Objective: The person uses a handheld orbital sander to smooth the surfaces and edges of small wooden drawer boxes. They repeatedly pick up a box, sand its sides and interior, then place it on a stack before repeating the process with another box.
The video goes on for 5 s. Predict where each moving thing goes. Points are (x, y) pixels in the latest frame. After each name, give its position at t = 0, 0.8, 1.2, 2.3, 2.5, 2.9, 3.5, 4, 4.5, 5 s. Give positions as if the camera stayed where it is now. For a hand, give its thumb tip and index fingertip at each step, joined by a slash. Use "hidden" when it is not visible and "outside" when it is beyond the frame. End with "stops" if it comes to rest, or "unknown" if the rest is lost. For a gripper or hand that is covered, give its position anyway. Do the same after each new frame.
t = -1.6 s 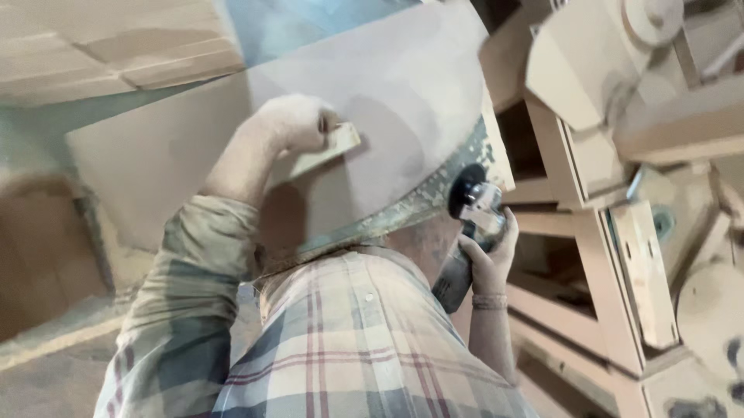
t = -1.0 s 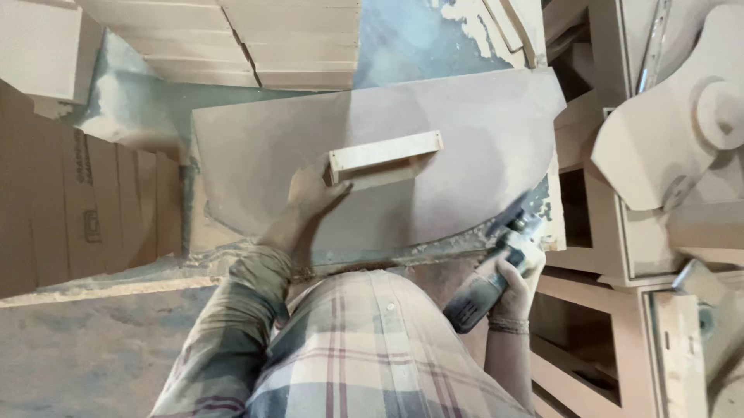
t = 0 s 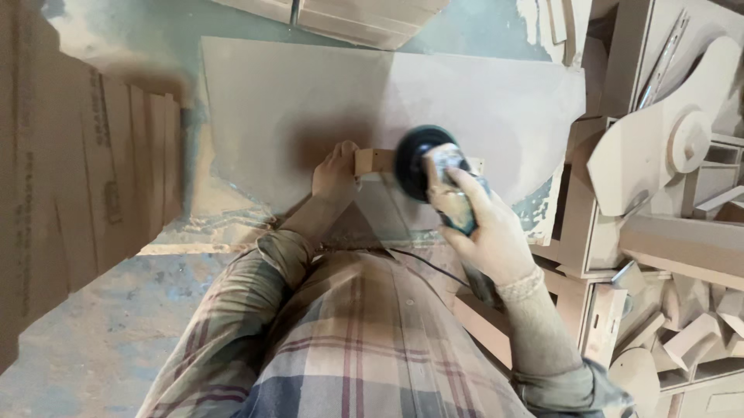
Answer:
handheld disc sander: (448, 192) (481, 205) (496, 212) (479, 208) (527, 233) (530, 279) (538, 270) (542, 265) (524, 207) (465, 171)
small wooden drawer box: (389, 168) (399, 166) (405, 161) (401, 160) (413, 161) (420, 172) (439, 173) (443, 143) (441, 148) (440, 152)
left hand: (360, 170)/(355, 151) (356, 165)/(352, 143) (357, 166)/(353, 142) (359, 166)/(354, 145) (364, 164)/(352, 146) (374, 147)/(376, 174) (390, 194)/(401, 142) (400, 168)/(385, 138) (405, 163)/(391, 138) (401, 164)/(390, 143)
right hand: (445, 230)/(455, 169) (478, 240)/(487, 184) (487, 244)/(507, 189) (464, 243)/(490, 181) (504, 258)/(559, 206) (512, 284)/(567, 256) (519, 276)/(576, 245) (522, 274)/(578, 236) (511, 235)/(546, 175) (467, 206)/(472, 137)

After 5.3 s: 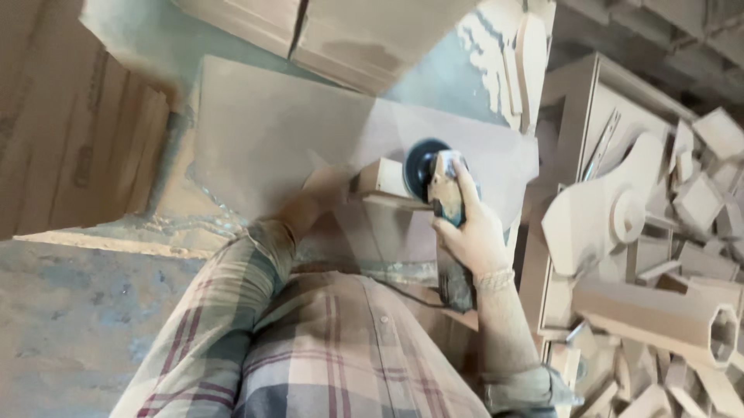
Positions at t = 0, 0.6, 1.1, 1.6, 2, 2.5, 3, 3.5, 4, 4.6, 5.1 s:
handheld disc sander: (445, 200) (456, 226) (421, 200) (436, 224) (450, 234) (477, 255) (476, 262) (411, 220) (481, 238) (459, 228) (483, 323)
small wooden drawer box: (398, 186) (399, 187) (407, 193) (400, 190) (399, 194) (402, 198) (402, 198) (412, 195) (402, 192) (397, 190) (367, 215)
left hand: (370, 192)/(361, 174) (365, 197)/(358, 177) (354, 188)/(363, 173) (359, 193)/(362, 177) (353, 198)/(359, 176) (358, 203)/(360, 174) (355, 204)/(353, 178) (360, 199)/(361, 172) (342, 182)/(363, 168) (366, 197)/(367, 161) (341, 217)/(313, 219)
right hand: (435, 219)/(458, 156) (447, 251)/(468, 192) (413, 232)/(425, 169) (436, 255)/(442, 199) (439, 265)/(460, 212) (461, 283)/(489, 234) (459, 291)/(488, 241) (405, 256)/(412, 203) (466, 256)/(493, 211) (451, 251)/(471, 202) (481, 322)/(515, 302)

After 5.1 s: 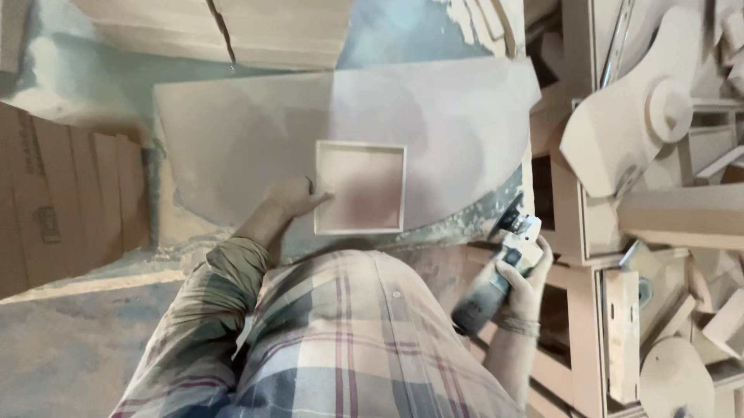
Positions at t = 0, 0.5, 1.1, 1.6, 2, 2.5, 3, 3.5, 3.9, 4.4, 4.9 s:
handheld disc sander: (503, 267) (483, 258) (422, 195) (327, 158) (412, 180) (416, 180) (453, 294) (481, 308) (467, 247) (338, 170) (376, 158)
small wooden drawer box: (360, 188) (358, 189) (358, 186) (362, 190) (361, 189) (363, 186) (377, 179) (377, 177) (354, 197) stops
left hand: (333, 197)/(309, 206) (323, 232)/(309, 234) (319, 230)/(314, 232) (318, 234)/(316, 238) (319, 233)/(313, 224) (326, 233)/(326, 178) (367, 155)/(381, 133) (343, 179)/(328, 183) (333, 240)/(311, 242) (342, 244)/(320, 238) (344, 248)/(323, 247)
right hand: (500, 267)/(535, 237) (498, 253)/(491, 233) (416, 210)/(445, 167) (342, 194)/(340, 147) (404, 206)/(432, 165) (406, 203)/(434, 166) (438, 306)/(477, 296) (475, 314)/(484, 294) (479, 252)/(465, 233) (360, 197)/(358, 146) (385, 185)/(391, 138)

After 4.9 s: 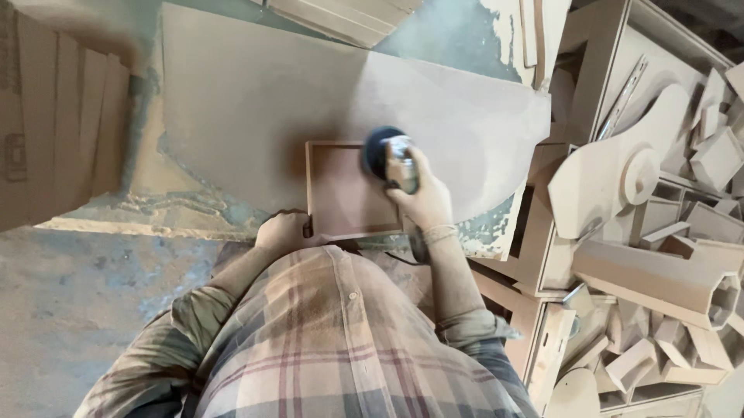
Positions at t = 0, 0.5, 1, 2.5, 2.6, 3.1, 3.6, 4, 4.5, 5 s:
handheld disc sander: (398, 168) (413, 202) (432, 306) (445, 178) stops
small wooden drawer box: (353, 190) (357, 188) (369, 178) (337, 140) (345, 133) (355, 172) (502, 130) hidden hidden hidden
left hand: (329, 242)/(306, 234) (331, 244)/(323, 178) (355, 238)/(349, 234) (297, 174)/(291, 153) (294, 158)/(288, 143) (297, 169)/(313, 171) (274, 136)/(290, 146) (242, 152)/(241, 173) (134, 204)/(157, 205) (172, 210)/(192, 216)
right hand: (390, 191)/(409, 145) (403, 225)/(427, 185) (413, 315)/(464, 303) (426, 187)/(467, 157) (423, 188)/(468, 155) (406, 192)/(410, 152) (534, 138)/(528, 132) outside unknown

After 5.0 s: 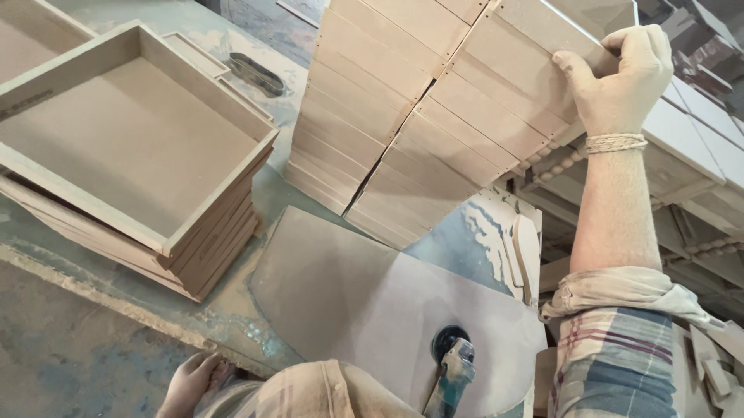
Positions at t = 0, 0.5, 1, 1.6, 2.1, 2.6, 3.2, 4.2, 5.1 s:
handheld disc sander: (453, 366) (453, 366) (453, 366) (453, 366) (453, 366) (453, 366) (457, 371) outside (432, 361)
small wooden drawer box: (567, 29) (571, 26) (605, 62) hidden hidden hidden hidden hidden hidden
small wooden drawer box: (130, 139) (130, 139) (130, 129) (230, 151) (378, 319) (371, 349) (380, 332) (362, 336) (384, 335)
left hand: (226, 340)/(235, 352) (212, 342)/(217, 351) (226, 260)/(210, 229) (232, 266)/(244, 258) (328, 362)/(332, 351) (335, 335)/(334, 313) (375, 339)/(386, 311) (332, 343)/(334, 315) (347, 326)/(351, 303)
right hand: (565, 67)/(606, 60) (557, 64)/(600, 54) (369, 328)/(369, 298) (359, 382)/(360, 353) (410, 350)/(420, 315) (392, 370)/(406, 337) (428, 371)/(453, 347) outside (424, 388)/(445, 327)

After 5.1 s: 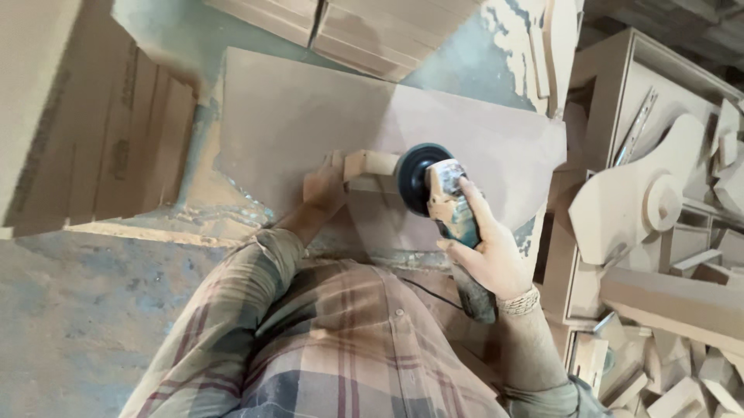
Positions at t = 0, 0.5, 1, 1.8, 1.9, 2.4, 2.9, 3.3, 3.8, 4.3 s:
handheld disc sander: (448, 203) (398, 187) (454, 196) (412, 185) (395, 184) (473, 210) (475, 209) (475, 206) (422, 195) (513, 223)
small wooden drawer box: (389, 174) (404, 175) (390, 170) (404, 172) (414, 174) (390, 175) (379, 181) (380, 181) (402, 177) (396, 177)
right hand: (444, 243)/(466, 176) (406, 229)/(407, 166) (447, 222)/(472, 166) (410, 222)/(423, 161) (400, 225)/(405, 163) (461, 239)/(492, 186) (455, 243)/(484, 191) (459, 245)/(488, 188) (416, 244)/(422, 178) (494, 241)/(537, 190)

